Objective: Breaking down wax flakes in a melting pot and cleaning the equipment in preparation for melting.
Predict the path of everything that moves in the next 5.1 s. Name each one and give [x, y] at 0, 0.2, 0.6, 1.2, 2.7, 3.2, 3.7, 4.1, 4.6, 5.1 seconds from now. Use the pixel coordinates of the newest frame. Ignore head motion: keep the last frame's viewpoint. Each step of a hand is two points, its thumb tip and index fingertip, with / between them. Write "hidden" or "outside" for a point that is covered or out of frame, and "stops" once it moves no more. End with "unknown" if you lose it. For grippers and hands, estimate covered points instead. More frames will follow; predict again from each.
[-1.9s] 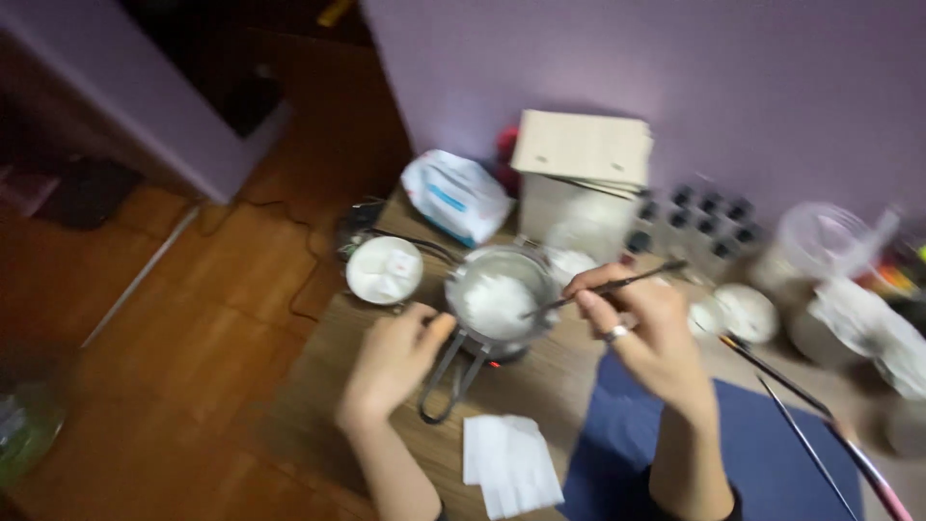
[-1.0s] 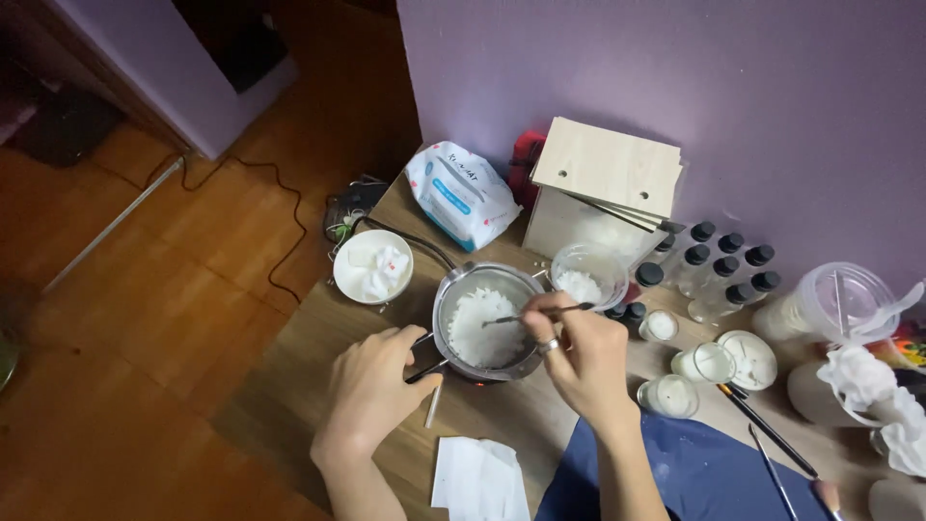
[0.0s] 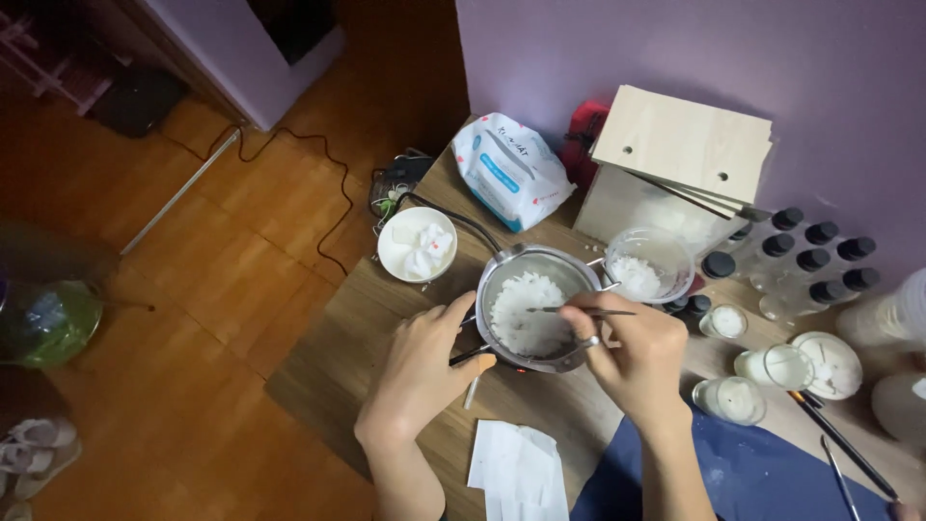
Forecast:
thin metal stirring spatula: [582, 311] [550, 325] [548, 325] [576, 311] [594, 296] [595, 298] [574, 297] [585, 295] [565, 302] [550, 352]
left hand: [490, 356]/[480, 308] [494, 355]/[477, 321] [486, 346]/[475, 316] [491, 345]/[479, 308] [494, 342]/[482, 295] [495, 342]/[481, 294] [494, 345]/[480, 294] [495, 345]/[478, 293] [474, 339]/[474, 283] [473, 339]/[473, 286]
right hand: [564, 312]/[571, 311] [542, 325]/[547, 330] [546, 324]/[542, 327] [566, 308]/[567, 314] [591, 291]/[583, 293] [584, 286]/[580, 289] [567, 297]/[578, 306] [577, 291]/[571, 293] [560, 309]/[570, 311] [575, 390]/[554, 358]

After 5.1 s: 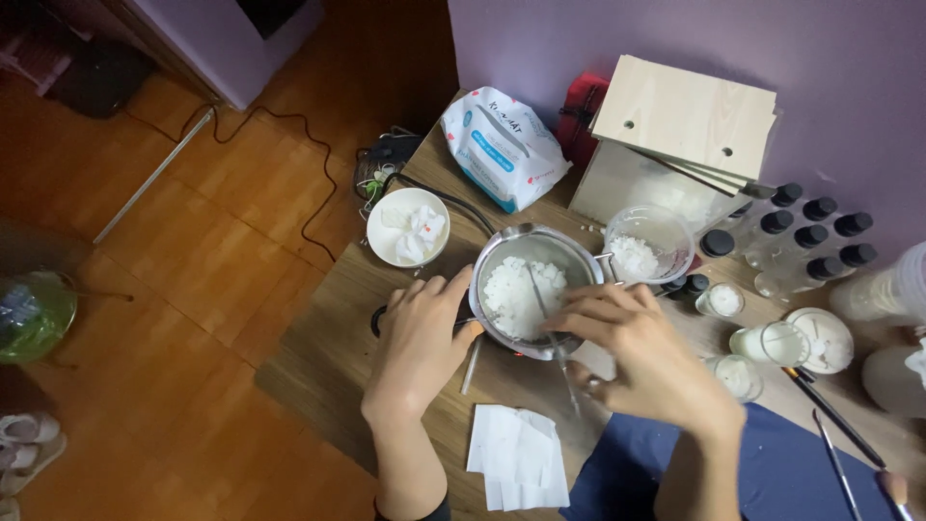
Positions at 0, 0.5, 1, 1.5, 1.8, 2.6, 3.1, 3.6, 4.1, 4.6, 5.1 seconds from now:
left hand: [471, 325]/[470, 269] [484, 327]/[480, 270] [480, 324]/[483, 268] [481, 324]/[483, 267] [481, 325]/[484, 268] [483, 325]/[483, 269] [519, 328]/[501, 253] [654, 416]/[604, 391] outside/[650, 464] outside/[626, 473] outside/[699, 507]
right hand: [578, 374]/[556, 342] [531, 230]/[528, 226] [526, 226]/[520, 225] [519, 231]/[519, 227] [520, 230]/[521, 227] [519, 230]/[524, 225] [522, 274]/[566, 252] [618, 371]/[643, 348] outside/[756, 503] outside/[720, 520] outside

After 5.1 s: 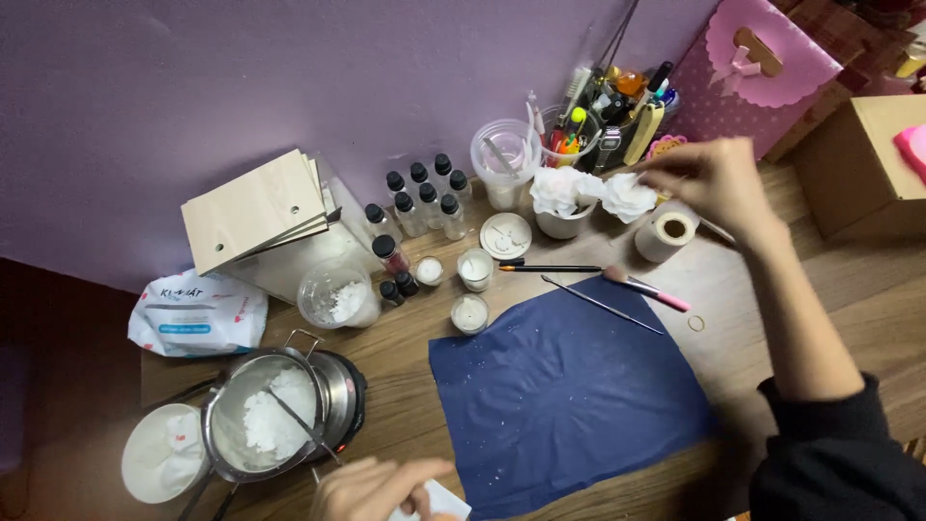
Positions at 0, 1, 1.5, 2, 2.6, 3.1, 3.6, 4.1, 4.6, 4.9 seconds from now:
left hand: [440, 508]/[447, 465] [423, 488]/[404, 459] [207, 514]/[218, 502] [264, 492]/[203, 465] [252, 494]/[228, 463] [248, 500]/[232, 466] [242, 505]/[226, 468] [252, 492]/[229, 462] [250, 493]/[226, 461] [242, 499]/[221, 461]
right hand: [638, 189]/[640, 174] [700, 154]/[684, 146] [446, 330]/[460, 322] [222, 392]/[212, 393] [221, 393]/[222, 386] [227, 391]/[232, 384] [206, 368]/[204, 359] [253, 406]/[240, 410] [231, 394]/[224, 384] [228, 395]/[227, 386]

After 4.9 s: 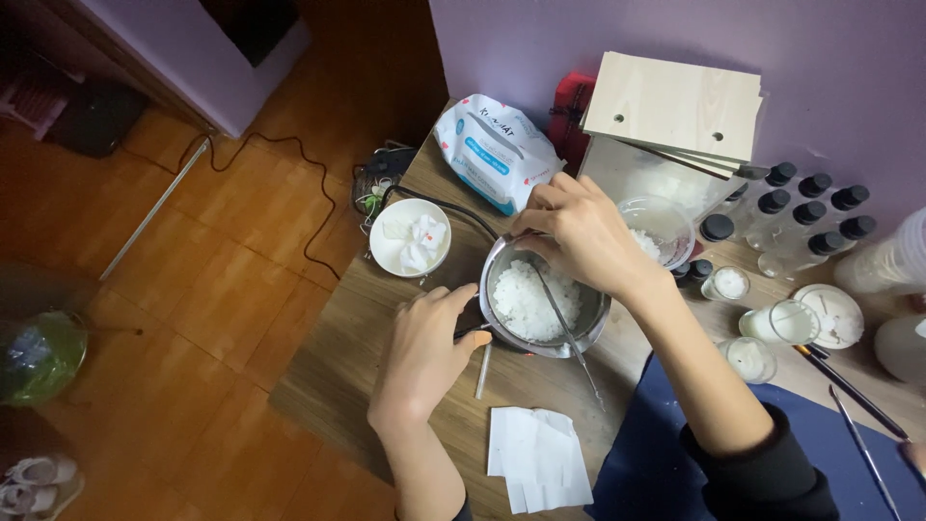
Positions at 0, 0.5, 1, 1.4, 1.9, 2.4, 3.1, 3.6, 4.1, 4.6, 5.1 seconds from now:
right hand: [516, 245]/[524, 239] [513, 247]/[525, 242] [512, 245]/[520, 240] [517, 251]/[532, 249] [538, 259]/[552, 260] [511, 244]/[523, 236] [507, 245]/[519, 238] [524, 259]/[534, 247] [534, 257]/[548, 256] [505, 239]/[520, 234] [501, 238]/[518, 235]

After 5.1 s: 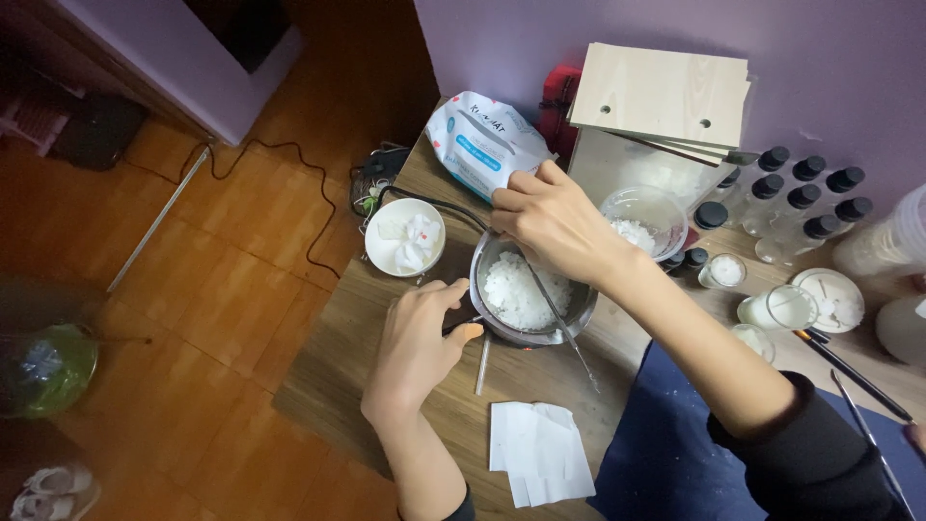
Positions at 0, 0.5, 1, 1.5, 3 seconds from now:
thin metal stirring spatula: [561, 323] [561, 323] [561, 323] [561, 323] [617, 284]
right hand: [495, 233]/[511, 230] [532, 239]/[546, 240] [527, 246]/[543, 250] [641, 357]/[556, 328] [595, 278]/[603, 281]

